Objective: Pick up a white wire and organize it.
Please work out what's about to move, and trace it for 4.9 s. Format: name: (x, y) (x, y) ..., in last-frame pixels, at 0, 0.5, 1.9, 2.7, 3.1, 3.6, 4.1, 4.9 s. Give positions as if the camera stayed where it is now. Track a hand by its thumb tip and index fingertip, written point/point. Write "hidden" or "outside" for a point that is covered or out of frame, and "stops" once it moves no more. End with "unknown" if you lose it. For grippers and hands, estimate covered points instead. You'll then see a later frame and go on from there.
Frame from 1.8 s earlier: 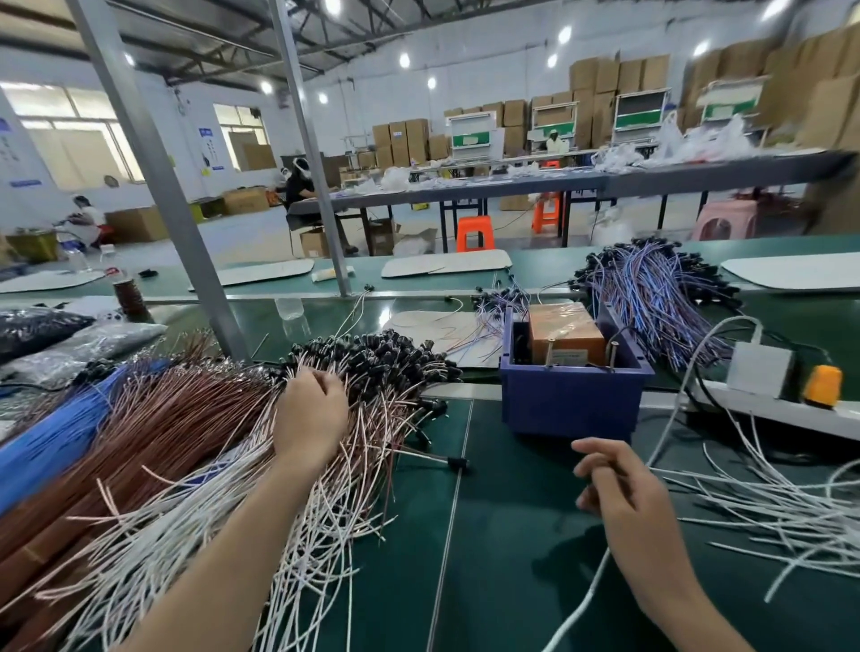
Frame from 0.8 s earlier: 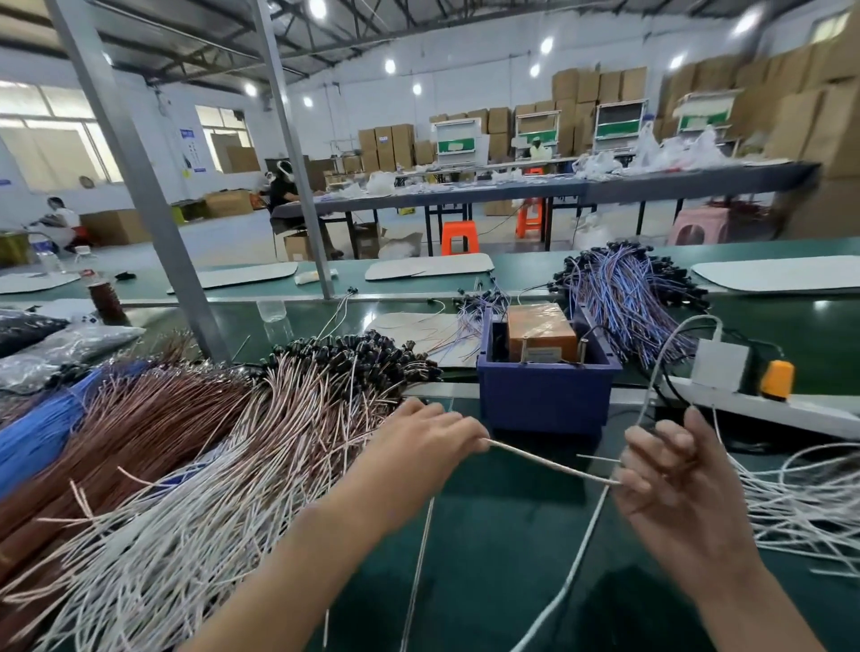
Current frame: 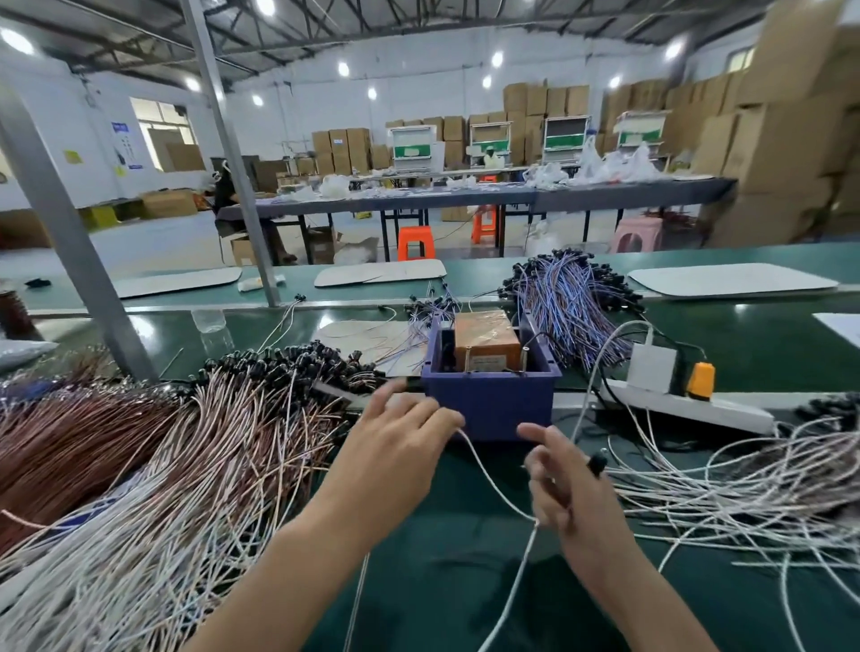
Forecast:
white and brown wire with black indicator lamp: (494, 487) (517, 506) (469, 460) (468, 489) (489, 470) (502, 472) (509, 490) (501, 487)
left hand: (441, 437)/(459, 427) (492, 510)/(505, 502) (426, 429)/(440, 392) (379, 422)/(387, 391) (415, 403)/(427, 391) (418, 395)/(426, 388) (421, 401)/(427, 389) (445, 396)/(445, 390)
right hand: (550, 432)/(513, 432) (611, 419)/(575, 421) (489, 465)/(486, 493) (521, 440)/(512, 429) (555, 404)/(532, 407) (570, 416)/(567, 403) (571, 407)/(566, 397) (540, 374)/(537, 366)

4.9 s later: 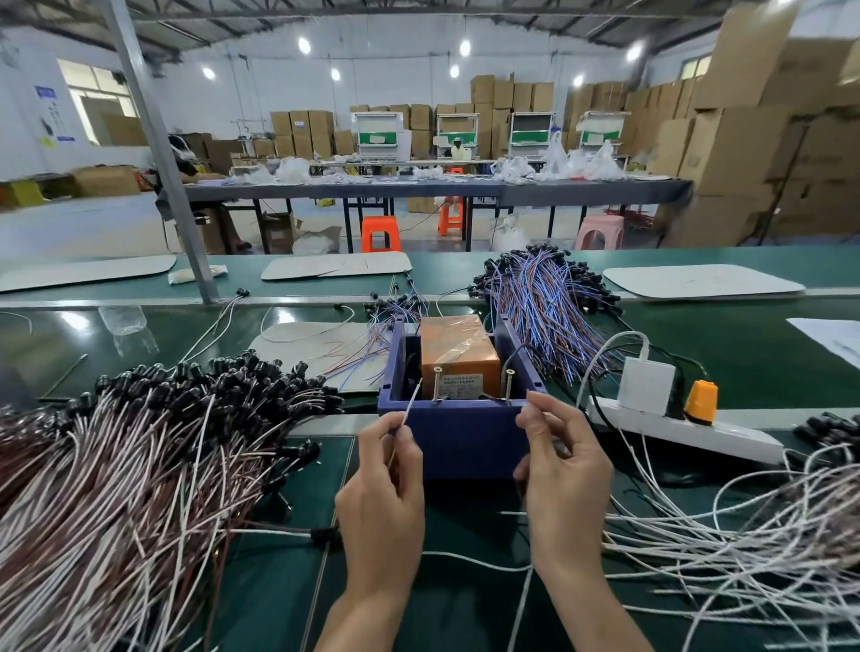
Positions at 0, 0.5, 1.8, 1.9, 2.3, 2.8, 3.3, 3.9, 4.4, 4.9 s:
right hand: (530, 406)/(527, 396) (525, 413)/(523, 405) (529, 420)/(522, 403) (532, 422)/(528, 409) (530, 416)/(523, 408) (524, 417)/(518, 410) stops

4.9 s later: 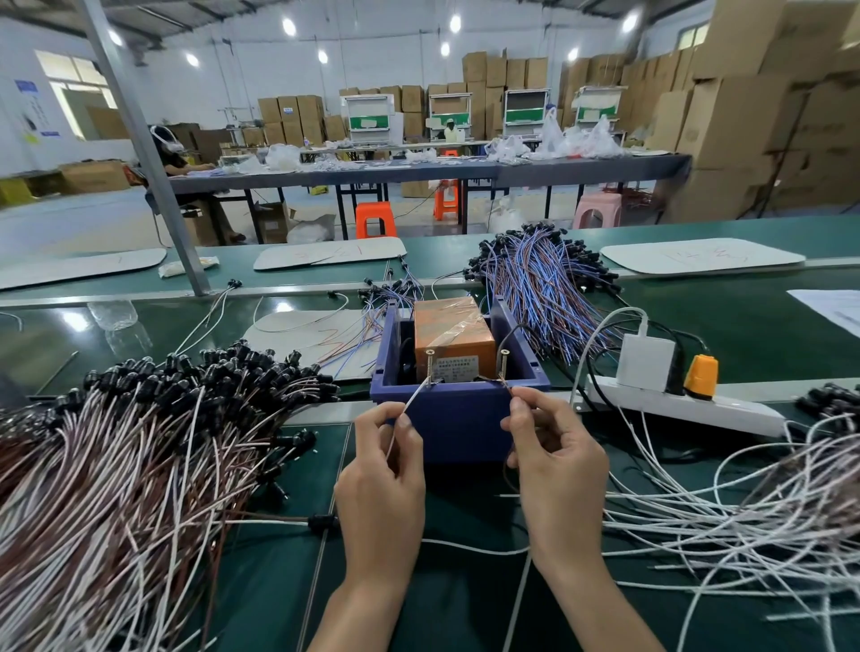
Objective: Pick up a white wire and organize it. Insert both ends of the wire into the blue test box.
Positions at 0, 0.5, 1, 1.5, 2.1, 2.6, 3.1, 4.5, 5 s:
white and brown wire with black indicator lamp: (478, 550) (482, 562) (548, 455) (273, 238) hidden hidden hidden hidden hidden
white and brown wire with black indicator lamp: hidden hidden hidden hidden hidden hidden hidden (444, 557) (444, 471)
left hand: (410, 424)/(411, 422) (397, 439)/(364, 395) (505, 500)/(519, 480) (268, 245)/(285, 254) (281, 271)/(262, 262) (142, 415)/(123, 440) (191, 423)/(165, 445) (404, 433)/(452, 404) (473, 524)/(449, 465)
right hand: (517, 401)/(511, 391) (531, 397)/(508, 387) (683, 237)/(618, 245) (341, 496)/(329, 493) (364, 465)/(350, 470) (390, 458)/(369, 471) (426, 462)/(404, 472) (478, 458)/(429, 464) (457, 510)/(434, 490)

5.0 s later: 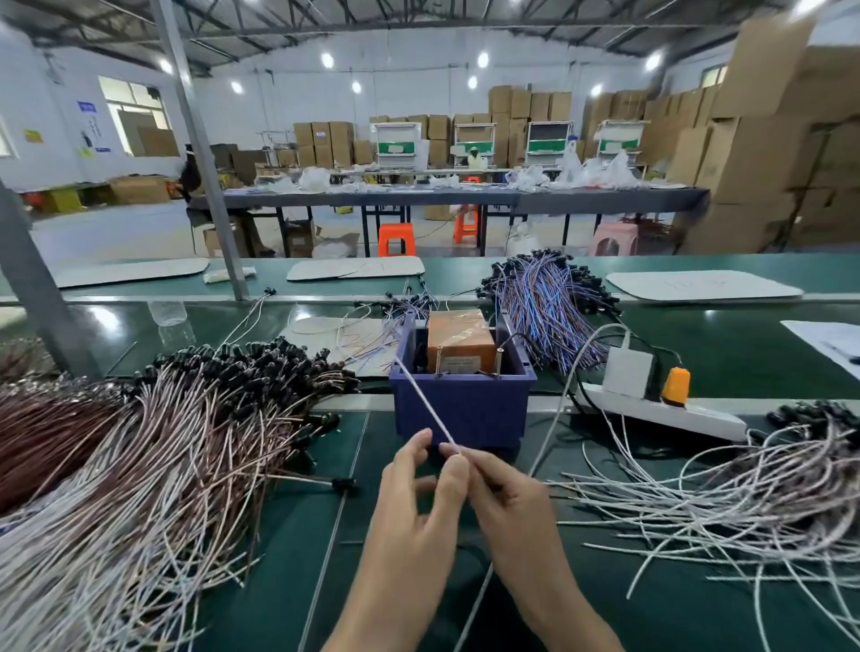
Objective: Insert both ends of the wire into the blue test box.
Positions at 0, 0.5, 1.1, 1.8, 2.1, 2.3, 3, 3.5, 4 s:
white and brown wire with black indicator lamp: (443, 430) (420, 590) (412, 585) (393, 554) (426, 544) (448, 510) (452, 505) stops
left hand: (461, 460)/(448, 429) (336, 534)/(350, 528) (379, 485)/(412, 489) (312, 452)/(341, 451) (345, 464)/(357, 426) (353, 433)/(376, 430) (372, 418)/(390, 430) (381, 420)/(399, 431) (383, 422)/(399, 431)
right hand: (451, 462)/(435, 447) (460, 485)/(450, 490) (419, 526)/(426, 521) (453, 516)/(448, 504) (465, 477)/(466, 481) (522, 433)/(522, 433) (523, 424)/(520, 420) (520, 426)/(516, 423) (518, 427)/(514, 425)

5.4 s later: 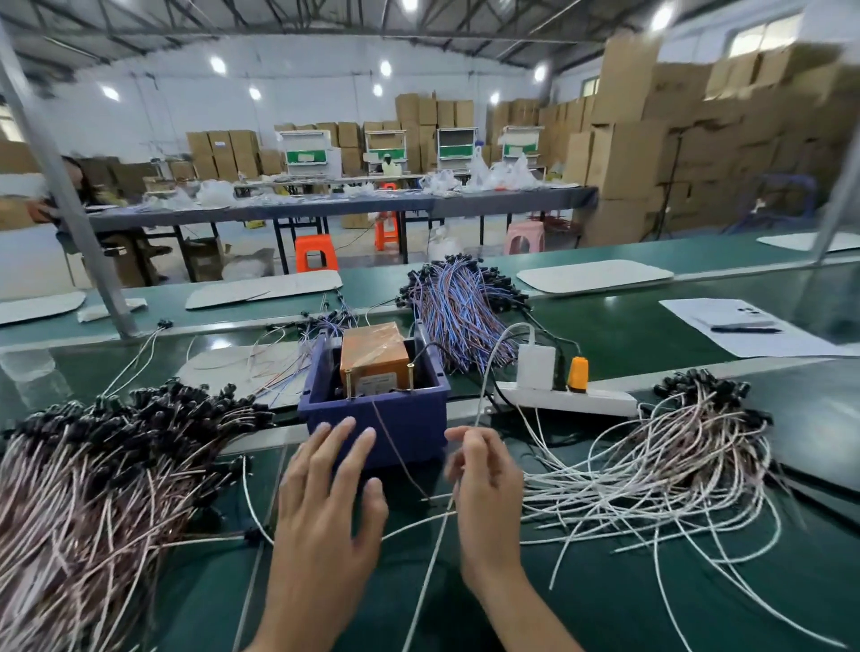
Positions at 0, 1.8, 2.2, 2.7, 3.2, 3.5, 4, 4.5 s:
white and brown wire with black indicator lamp: (204, 540) hidden hidden hidden (248, 512) (231, 573) (426, 495) (398, 512)
left hand: (375, 484)/(368, 431) (535, 452)/(540, 441) (260, 503)/(230, 478) (228, 511)/(237, 477) (238, 508)/(250, 489) (374, 485)/(370, 481) (406, 503)/(408, 493) (348, 481)/(348, 461)
right hand: (468, 433)/(443, 441) (570, 423)/(563, 411) (441, 471)/(422, 459) (386, 478)/(369, 473) (397, 464)/(378, 462) (419, 429)/(376, 435) (509, 407)/(485, 416) (387, 468)/(376, 460)

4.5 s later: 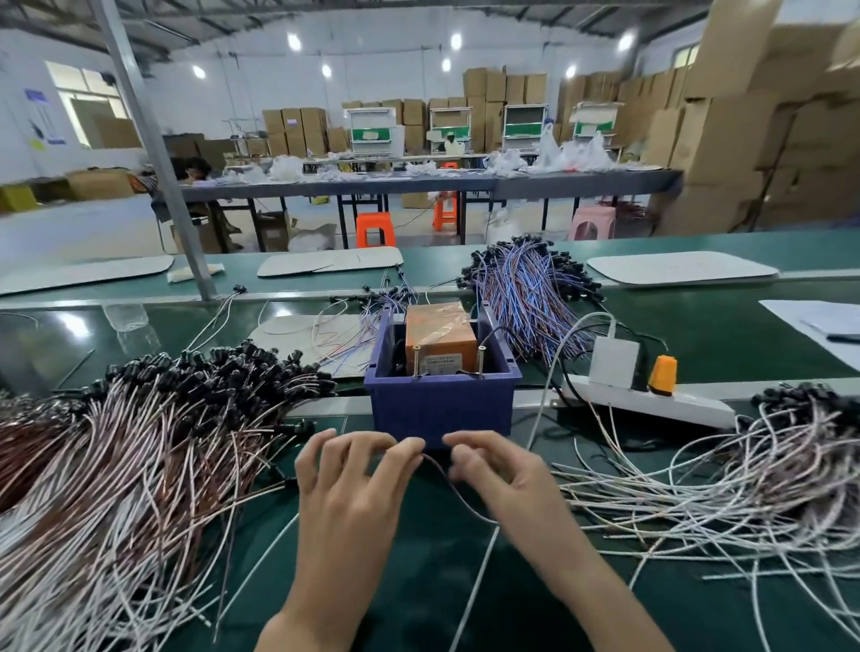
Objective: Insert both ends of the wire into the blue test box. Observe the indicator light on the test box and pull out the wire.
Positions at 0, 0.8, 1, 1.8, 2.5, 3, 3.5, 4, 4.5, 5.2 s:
white and brown wire with black indicator lamp: (464, 500) (426, 435) (392, 452) (444, 548) (445, 523) (444, 526) (444, 527) (441, 527) (443, 538) (535, 538)
left hand: (412, 460)/(412, 440) (360, 430)/(356, 393) (293, 423)/(310, 394) (376, 434)/(373, 409) (386, 412)/(386, 393) (392, 414)/(393, 397) (394, 415)/(395, 398) (369, 411)/(375, 396) (338, 419)/(340, 402) (521, 554)/(526, 534)
right hand: (453, 452)/(441, 442) (451, 452)/(437, 446) (431, 472)/(417, 460) (504, 424)/(506, 403) (500, 403)/(498, 403) (497, 404)/(494, 406) (495, 408)/(493, 402) (496, 407)/(493, 406) (500, 426)/(489, 422) (606, 458)/(628, 521)

